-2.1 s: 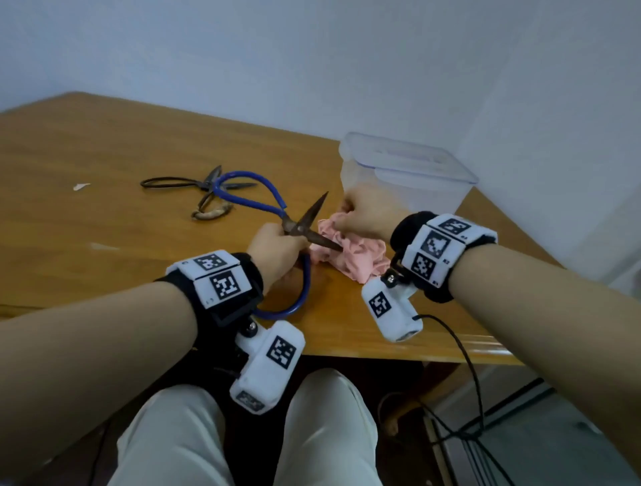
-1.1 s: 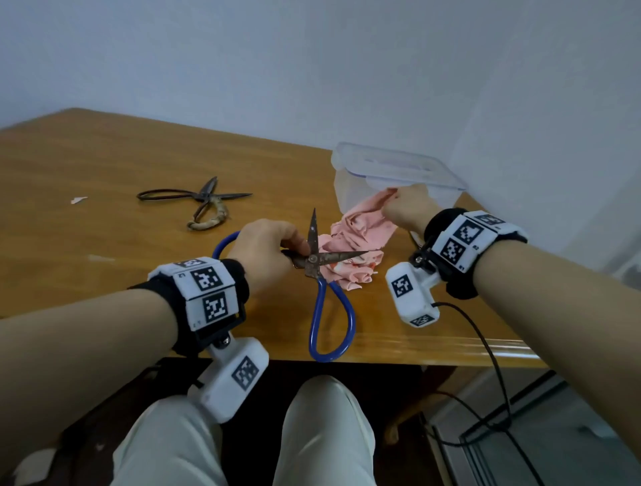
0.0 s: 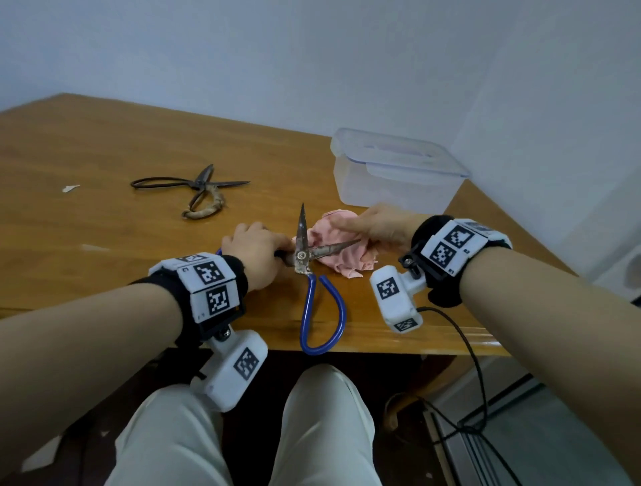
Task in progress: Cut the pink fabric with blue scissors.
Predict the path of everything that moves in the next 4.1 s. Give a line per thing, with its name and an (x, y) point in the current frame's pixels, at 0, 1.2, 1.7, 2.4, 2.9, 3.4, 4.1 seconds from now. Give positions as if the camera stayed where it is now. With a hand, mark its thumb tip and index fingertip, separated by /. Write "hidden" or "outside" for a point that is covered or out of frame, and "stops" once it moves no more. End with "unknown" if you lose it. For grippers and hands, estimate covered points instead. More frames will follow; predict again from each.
blue-handled scissors: (301, 258) (300, 274) (302, 277) (305, 284) (305, 280) stops
pink fabric: (342, 243) (352, 221) (341, 255) (327, 264) (329, 268) (331, 269) (335, 263)
left hand: (279, 253)/(294, 246) (315, 270)/(291, 273) (314, 280)/(293, 275) (313, 280)/(295, 272) (313, 281)/(296, 274) (312, 281)/(297, 273) (312, 281)/(293, 278)
right hand: (330, 234)/(341, 245) (365, 150)/(366, 161) (314, 243)/(318, 238) (296, 254)/(295, 250) (302, 268)/(298, 266) (301, 263)/(298, 262) (305, 254)/(303, 254)

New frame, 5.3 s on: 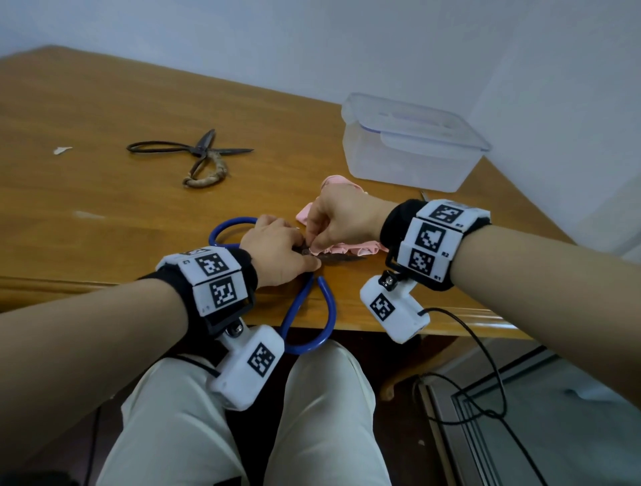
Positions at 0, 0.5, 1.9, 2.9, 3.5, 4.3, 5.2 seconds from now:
pink fabric: (343, 243) (342, 243) (341, 243) (341, 245) (340, 235) (344, 240) (343, 230)
right hand: (309, 246)/(310, 242) (313, 241)/(309, 239) (306, 237)/(303, 234) (304, 245)/(303, 242) (312, 221)/(312, 220) (316, 236)/(312, 234) (325, 213)/(318, 212)

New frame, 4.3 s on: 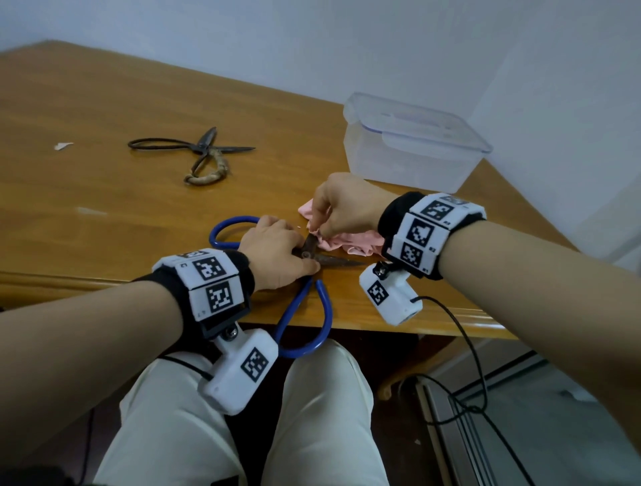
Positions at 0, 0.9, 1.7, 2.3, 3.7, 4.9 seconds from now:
blue-handled scissors: (307, 255) (308, 257) (303, 256) (292, 264) stops
pink fabric: (346, 240) (344, 230) (348, 218) (349, 202) (326, 256) (326, 255)
left hand: (320, 259)/(301, 254) (320, 260)/(304, 253) (313, 261)/(295, 256) (304, 273)/(288, 257) (306, 275)/(283, 265) (305, 277)/(281, 269)
right hand: (317, 235)/(313, 233) (326, 212)/(320, 211) (360, 216)/(365, 209) (341, 160)/(357, 166) (290, 245)/(287, 235) (296, 242)/(295, 238)

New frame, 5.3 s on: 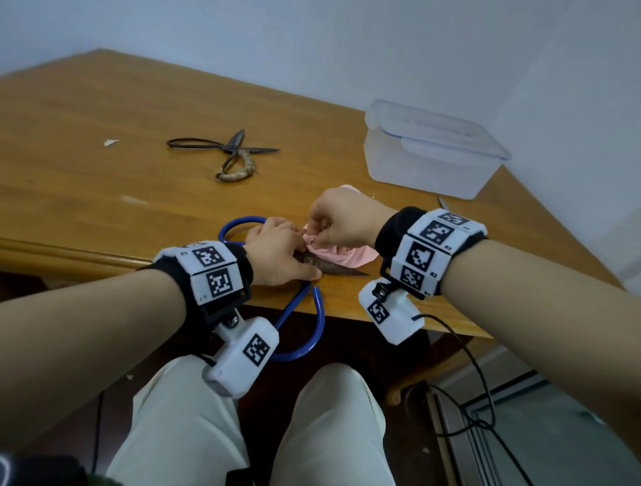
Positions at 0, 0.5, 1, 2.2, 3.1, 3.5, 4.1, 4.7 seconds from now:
pink fabric: (343, 253) (346, 243) (354, 234) (361, 232) (376, 267) (367, 278) (372, 282) (385, 277)
right hand: (312, 238)/(313, 237) (317, 225)/(327, 225) (336, 217)/(330, 214) (335, 228)/(332, 221) (330, 251)/(324, 249) (310, 265)/(305, 262) (331, 274)/(334, 275) (348, 268)/(348, 267)

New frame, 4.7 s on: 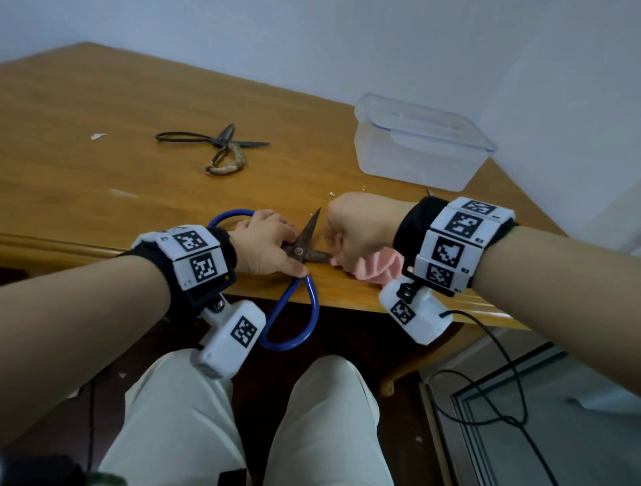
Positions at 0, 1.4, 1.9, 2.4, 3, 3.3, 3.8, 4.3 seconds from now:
blue-handled scissors: (299, 252) (314, 201) (314, 200) (292, 205) (290, 207) (297, 218) (303, 238) (306, 244)
pink fabric: (375, 266) (378, 226) (377, 228) (370, 231) (376, 219) (348, 239) (349, 256) (352, 258)
left hand: (310, 268)/(296, 249) (332, 209)/(307, 209) (332, 208)/(306, 206) (310, 211)/(288, 212) (303, 205)/(283, 218) (294, 213)/(288, 222) (291, 229)/(295, 236) (303, 245)/(294, 241)
right hand: (339, 258)/(339, 256) (348, 212)/(355, 186) (360, 207)/(373, 180) (338, 198)/(334, 189) (357, 178)/(360, 170) (316, 216)/(297, 190) (302, 219)/(305, 214) (297, 233)/(289, 230)

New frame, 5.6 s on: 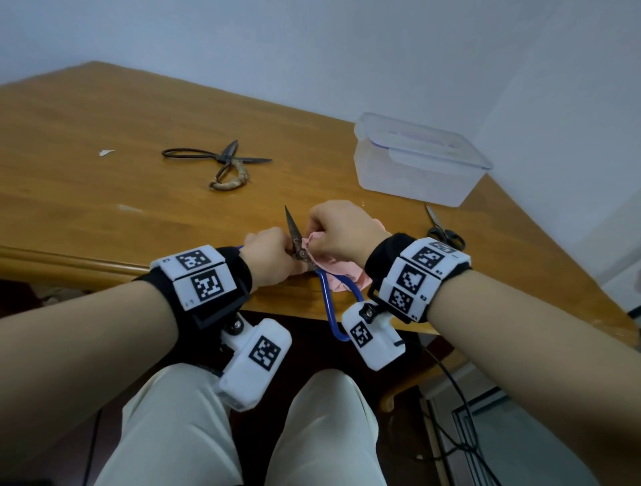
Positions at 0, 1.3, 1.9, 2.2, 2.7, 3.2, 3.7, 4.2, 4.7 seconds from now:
pink fabric: (343, 270) (353, 266) (353, 271) (358, 263) (372, 240) (368, 234) (375, 217) (378, 221) (347, 246)
right hand: (311, 238)/(312, 238) (336, 235)/(332, 234) (324, 245)/(322, 248) (342, 236)/(335, 236) (367, 209)/(349, 201) (381, 218)/(361, 207) (384, 171)/(397, 193) (389, 178)/(381, 177) (306, 240)/(300, 233)

